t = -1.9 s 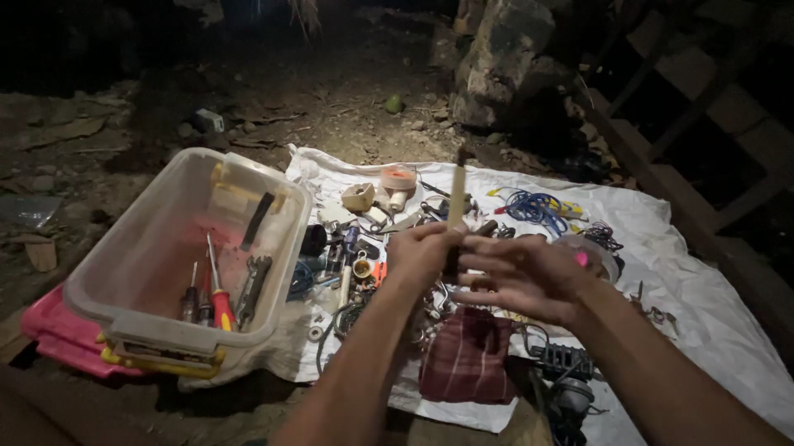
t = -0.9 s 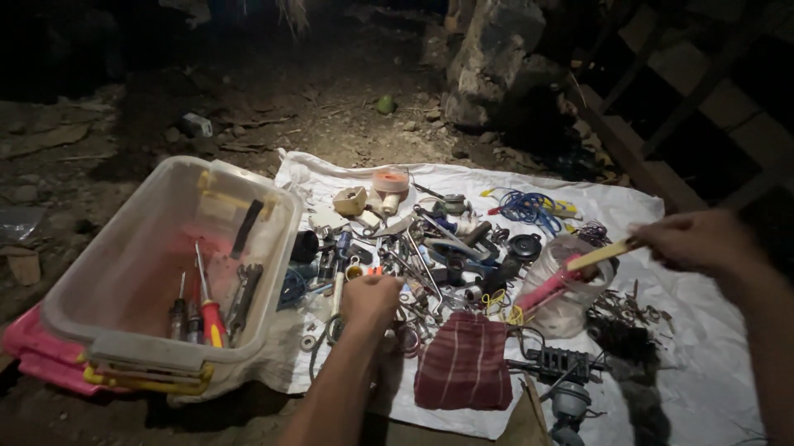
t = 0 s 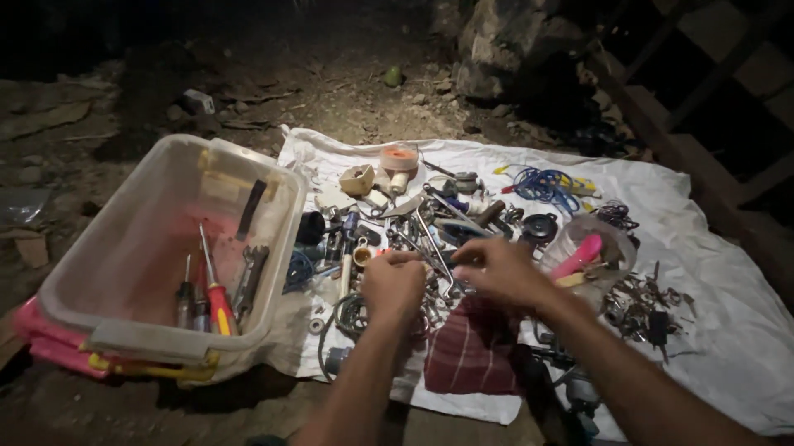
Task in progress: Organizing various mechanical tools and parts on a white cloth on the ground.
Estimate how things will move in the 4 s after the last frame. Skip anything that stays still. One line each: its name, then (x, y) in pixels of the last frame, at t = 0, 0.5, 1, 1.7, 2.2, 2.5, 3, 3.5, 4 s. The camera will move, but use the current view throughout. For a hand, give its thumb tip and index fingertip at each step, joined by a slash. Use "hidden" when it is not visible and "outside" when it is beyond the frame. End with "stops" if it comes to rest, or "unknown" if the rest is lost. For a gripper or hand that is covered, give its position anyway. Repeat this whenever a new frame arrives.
long silver ring wrench: (433, 248) (433, 248) (416, 255) (417, 249) (477, 217) (504, 211) (530, 215) (484, 219) (523, 265)
maroon plaid rag: (473, 349) (473, 349) (473, 349) (461, 361) (525, 248) (534, 237) (540, 240) (499, 264) (554, 243)
left hand: (412, 265)/(414, 257) (427, 274)/(429, 267) (422, 268)/(429, 291) (437, 271)/(428, 281) (471, 243)/(486, 242) (494, 242)/(505, 237) (516, 262)/(497, 285) (482, 250)/(432, 250) (515, 294)/(501, 310)
right hand: (459, 274)/(457, 260) (444, 288)/(449, 289) (442, 312)/(414, 299) (469, 382)/(470, 338) (529, 215)/(497, 219) (534, 211)/(509, 209) (569, 196)/(526, 193) (500, 237)/(482, 235) (566, 222)/(542, 211)

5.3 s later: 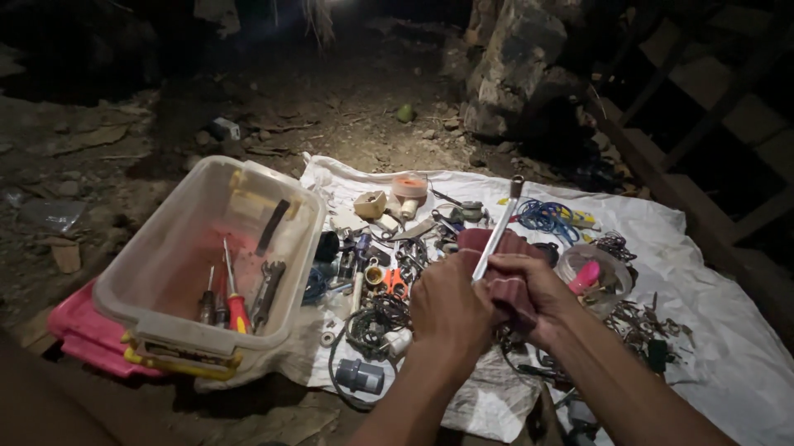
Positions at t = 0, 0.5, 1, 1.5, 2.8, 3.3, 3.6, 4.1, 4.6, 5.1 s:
long silver ring wrench: (494, 240) (510, 263) (478, 236) (549, 271) (528, 261) (556, 285) (547, 268) (523, 228) (495, 230) (521, 262)
maroon plaid rag: (504, 271) (550, 257) (516, 271) (559, 261) (520, 265) (568, 258) (554, 250) (502, 258) (482, 267) (528, 263)
left hand: (484, 282)/(478, 271) (480, 306)/(475, 309) (481, 272)/(476, 283) (541, 309)/(527, 322) (517, 291)/(478, 278) (547, 323)/(518, 336) (527, 308)/(510, 320) (512, 274)/(464, 266) (497, 266)/(445, 268) (508, 297)/(465, 285)
right hand: (491, 257)/(482, 258) (567, 220)/(547, 218) (519, 237)/(499, 239) (603, 213)/(556, 224) (555, 235)/(510, 237) (608, 230)/(579, 237) (597, 216)/(561, 224) (544, 218)/(512, 236) (503, 236)/(485, 247) (555, 226)/(529, 234)

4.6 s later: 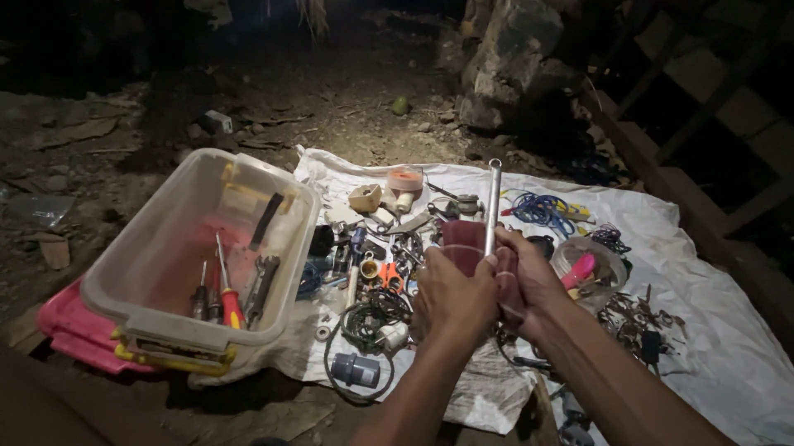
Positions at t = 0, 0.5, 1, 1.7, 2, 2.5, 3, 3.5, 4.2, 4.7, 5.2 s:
long silver ring wrench: (491, 223) (518, 255) (531, 264) (524, 231) (528, 256) (510, 225) (544, 259) (533, 240) (524, 244) (525, 263) (494, 225)
maroon plaid rag: (479, 260) (524, 256) (547, 248) (519, 250) (542, 259) (499, 260) (557, 251) (521, 259) (514, 264) (546, 255) (484, 272)
left hand: (494, 259)/(442, 261) (504, 289)/(461, 278) (517, 305)/(486, 302) (506, 270)/(494, 290) (501, 288)/(478, 295) (496, 266)/(446, 267) (515, 299)/(477, 287) (513, 281)/(474, 279) (508, 290)/(479, 292) (499, 299)/(475, 312) (480, 262)/(440, 254)
right hand: (499, 230)/(481, 240) (551, 220)/(525, 228) (589, 219)/(553, 218) (561, 213)/(512, 222) (587, 226)/(543, 235) (521, 214)/(490, 229) (582, 208)/(550, 217) (535, 222)/(512, 227) (520, 235)/(515, 237) (555, 219)/(539, 224) (473, 239)/(457, 240)

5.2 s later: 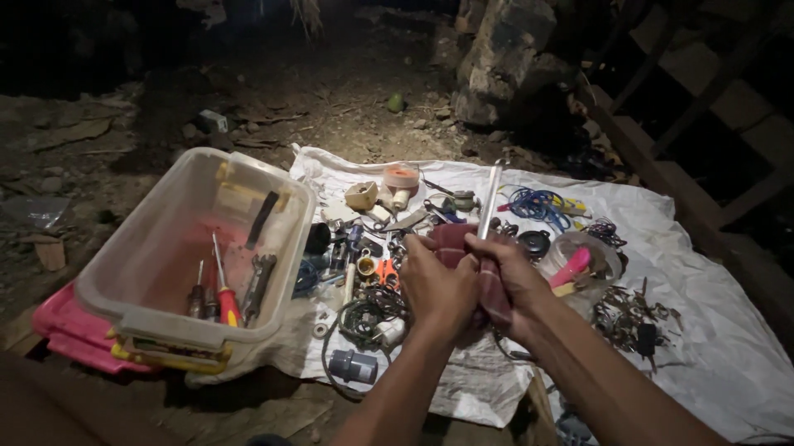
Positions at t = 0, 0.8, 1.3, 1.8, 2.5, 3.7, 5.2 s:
long silver ring wrench: (485, 221) (529, 267) (514, 224) (492, 216) (518, 263) (524, 244) (519, 263)
maroon plaid rag: (475, 266) (544, 252) (509, 246) (484, 264) (530, 250) (534, 245) (542, 256)
left hand: (471, 257)/(432, 250) (509, 309)/(504, 315) (502, 276)/(453, 263) (489, 261)/(451, 265) (507, 305)/(473, 328) (503, 282)/(484, 290) (492, 296)/(478, 299)
right hand: (464, 234)/(449, 235) (556, 209)/(541, 219) (517, 207)/(505, 214) (482, 227)/(465, 229) (539, 212)/(527, 218) (550, 199)/(525, 212) (588, 229)/(553, 235)

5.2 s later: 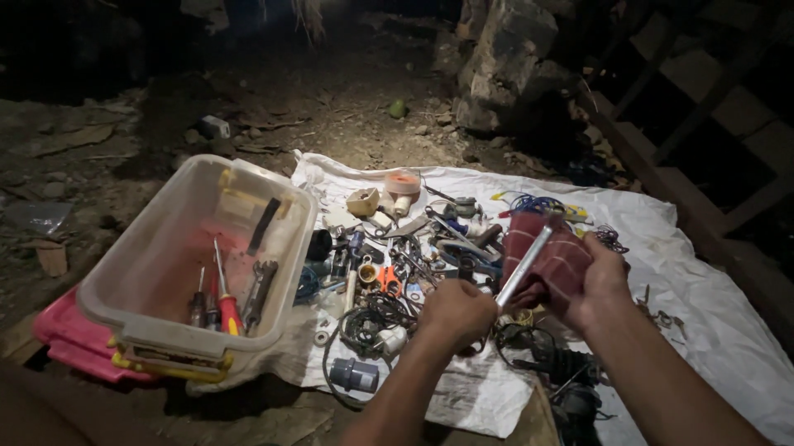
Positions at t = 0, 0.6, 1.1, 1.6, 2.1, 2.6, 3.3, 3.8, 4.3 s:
long silver ring wrench: (521, 269) (458, 235) (332, 213) (268, 226) (239, 272) (251, 288) (233, 273) stops
maroon plaid rag: (545, 261) (524, 276) (501, 371) (492, 357) stops
left hand: (494, 303)/(480, 305) (453, 256)/(438, 264) (324, 230)/(324, 225) (258, 241)/(262, 246) (227, 286)/(223, 288) (243, 300)/(238, 308) (227, 284)/(225, 282) (229, 267)/(208, 275) (237, 249)/(209, 264)
right hand: (591, 234)/(556, 241) (553, 243)/(528, 247) (479, 335)/(479, 334) (485, 305)/(486, 294) (490, 300)/(491, 290) (488, 302)/(490, 292) stops

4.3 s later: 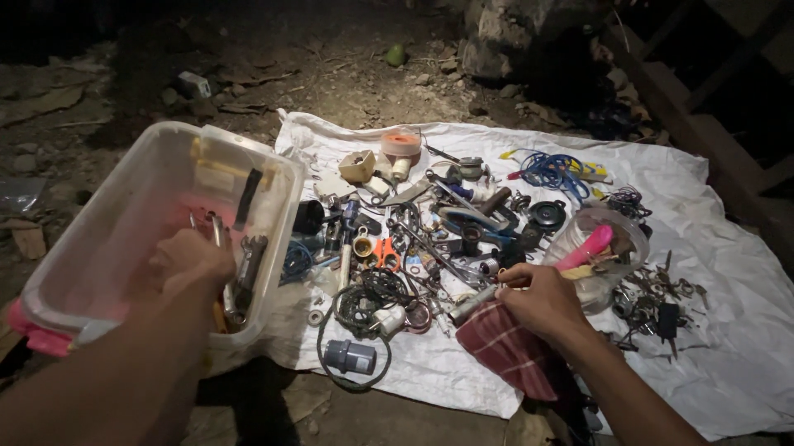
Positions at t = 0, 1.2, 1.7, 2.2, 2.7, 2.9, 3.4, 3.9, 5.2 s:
maroon plaid rag: (507, 347) (507, 347) (506, 343) (511, 333) (525, 303) (521, 267) (536, 243) (494, 265) (511, 249)
orange-handled scissors: (383, 247) (383, 247) (391, 240) (386, 239) (386, 234) (410, 199) (524, 216) (481, 220) (494, 227)
left hand: (226, 233)/(198, 250) (312, 137)/(306, 155) (412, 279)/(401, 257) (408, 272)/(394, 264) (357, 227)/(351, 234) (393, 209)/(389, 204) (506, 226)/(499, 213) (470, 234)/(454, 230) (486, 242)/(448, 237)
right hand: (500, 293)/(504, 281) (483, 318)/(499, 287) (498, 349)/(488, 302) (506, 334)/(503, 294) (513, 287)/(518, 261) (518, 244)/(527, 235) (554, 201)/(536, 207) (492, 247)/(475, 240) (537, 197)/(492, 203)

